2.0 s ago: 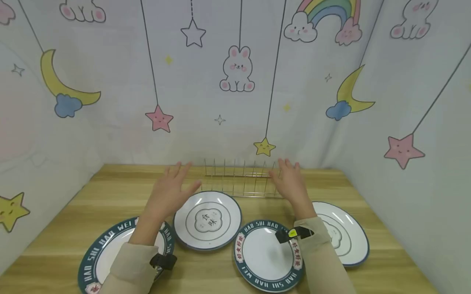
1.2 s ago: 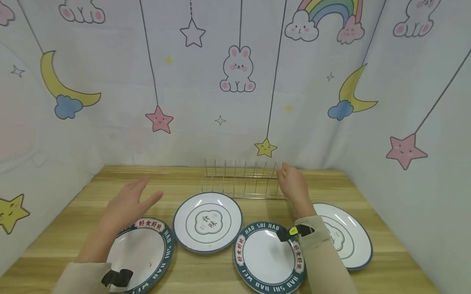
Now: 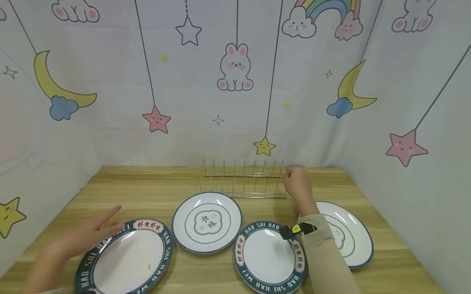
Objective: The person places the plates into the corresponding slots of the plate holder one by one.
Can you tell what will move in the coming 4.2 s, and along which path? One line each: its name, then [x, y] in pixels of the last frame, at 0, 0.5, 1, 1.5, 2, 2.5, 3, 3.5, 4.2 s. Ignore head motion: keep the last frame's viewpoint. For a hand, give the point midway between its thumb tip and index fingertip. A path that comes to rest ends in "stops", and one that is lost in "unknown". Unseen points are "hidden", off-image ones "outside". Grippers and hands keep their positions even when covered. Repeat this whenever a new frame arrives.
white plate with green lettered rim: [127, 261] [127, 261] [127, 261] [127, 258] [127, 256] [125, 252] [121, 233] [139, 200] [162, 173]
left hand: [121, 213] [115, 223] [112, 234] [112, 236] [109, 234] [104, 227] [94, 212] [108, 186] [129, 168]

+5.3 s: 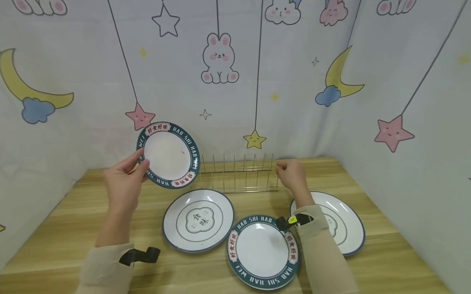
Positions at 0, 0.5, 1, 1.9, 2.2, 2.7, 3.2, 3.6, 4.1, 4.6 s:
white plate with green lettered rim: [168, 155] [171, 152] [177, 151] [188, 149] [192, 153] [193, 159] stops
left hand: [144, 153] [149, 150] [159, 147] [177, 147] [184, 148] [186, 152] [187, 156] [188, 158] [183, 160] [174, 166]

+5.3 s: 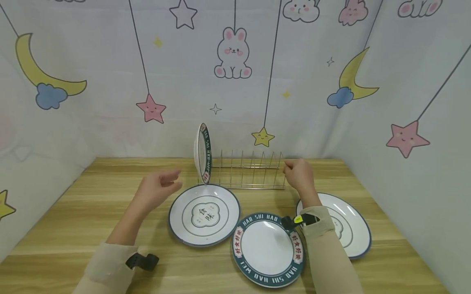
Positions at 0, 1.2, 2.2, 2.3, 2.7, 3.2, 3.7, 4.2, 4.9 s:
left hand: [178, 176] [179, 197] [181, 200] [180, 199] [179, 198] [177, 198] [175, 197] [176, 195] [177, 189]

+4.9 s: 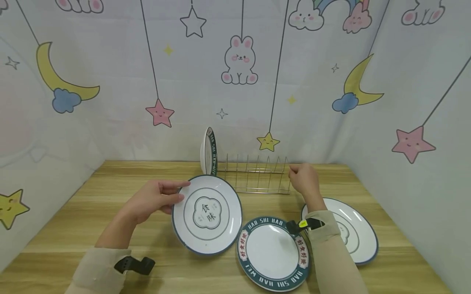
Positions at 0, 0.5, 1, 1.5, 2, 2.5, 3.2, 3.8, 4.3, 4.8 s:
white plate with thin blue rim: [207, 213] [209, 194] [209, 174] [210, 161] [208, 153] [208, 150] [208, 149] [210, 147] [210, 146] [209, 151]
left hand: [184, 190] [181, 178] [182, 166] [187, 160] [188, 155] [189, 153] [190, 150] [192, 147] [194, 146] [197, 148]

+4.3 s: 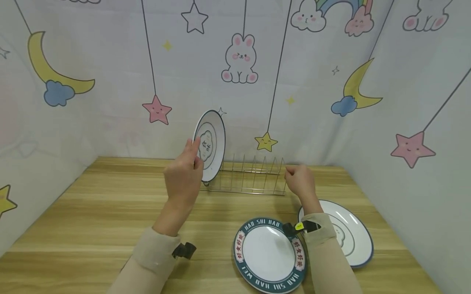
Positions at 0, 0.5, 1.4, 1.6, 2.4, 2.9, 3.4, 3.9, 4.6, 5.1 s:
white plate with thin blue rim: [209, 146] [208, 151] [213, 161] [213, 161] [215, 159] stops
left hand: [193, 146] [196, 148] [206, 155] [207, 155] [210, 158] [211, 162] [212, 162] [222, 162] [245, 185] [246, 192]

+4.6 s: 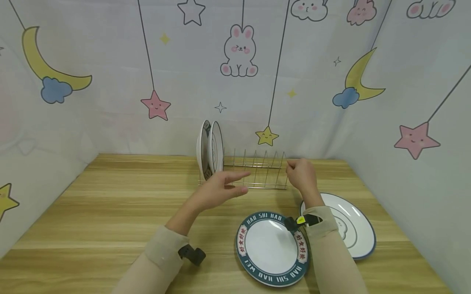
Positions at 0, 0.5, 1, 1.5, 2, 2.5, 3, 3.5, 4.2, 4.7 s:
white plate with green lettered rim: [272, 248] [272, 248] [272, 248] [272, 248] [272, 248] [273, 249] [272, 248] [269, 247] [264, 239] [260, 234]
left hand: [246, 181] [247, 187] [250, 194] [254, 201] [256, 211] [255, 216] [253, 219] [251, 216] [244, 210] [240, 206]

